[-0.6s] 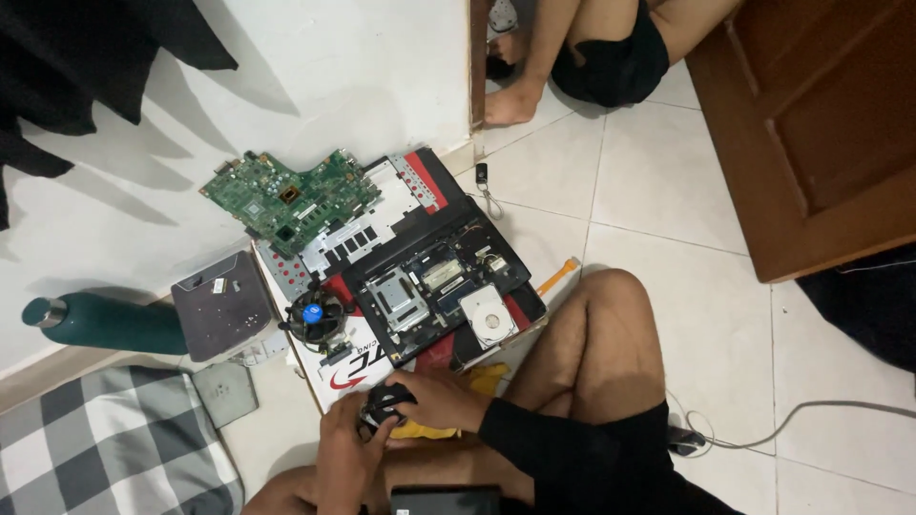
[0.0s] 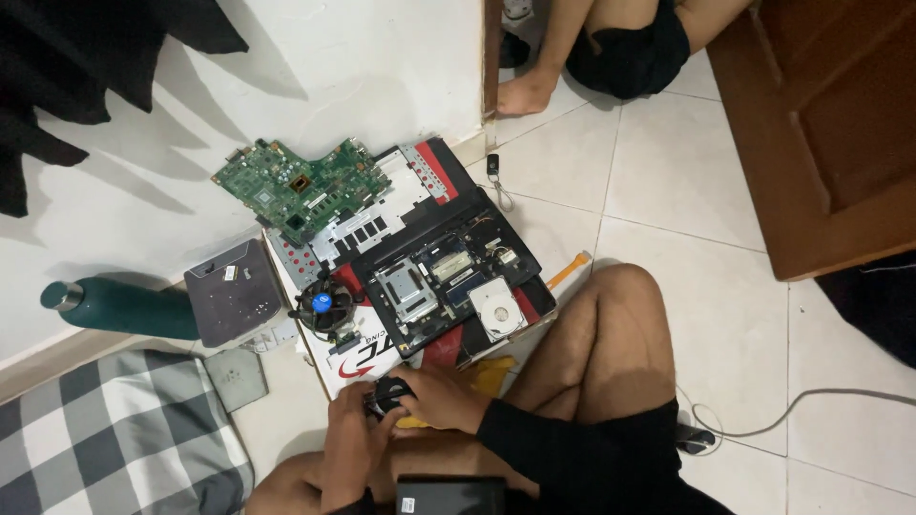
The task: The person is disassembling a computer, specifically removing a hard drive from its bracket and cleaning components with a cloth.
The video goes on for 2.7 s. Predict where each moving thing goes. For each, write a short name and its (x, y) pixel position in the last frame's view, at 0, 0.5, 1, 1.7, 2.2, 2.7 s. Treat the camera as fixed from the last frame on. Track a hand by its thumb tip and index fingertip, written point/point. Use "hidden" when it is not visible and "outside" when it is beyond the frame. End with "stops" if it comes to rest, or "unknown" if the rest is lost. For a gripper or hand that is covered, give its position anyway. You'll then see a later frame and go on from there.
thin black hand tool: hidden hidden hidden (421, 350) (425, 359) (437, 361)
left hand: (402, 414)/(372, 387) (403, 422)/(371, 389) (401, 425)/(366, 390) (400, 434)/(360, 400) (400, 438)/(340, 398) (391, 438)/(353, 397)
right hand: (404, 398)/(398, 386) (402, 398)/(392, 383) (419, 353)/(414, 367) (419, 363)/(431, 383) (435, 371)/(427, 356) (431, 364)/(434, 358)

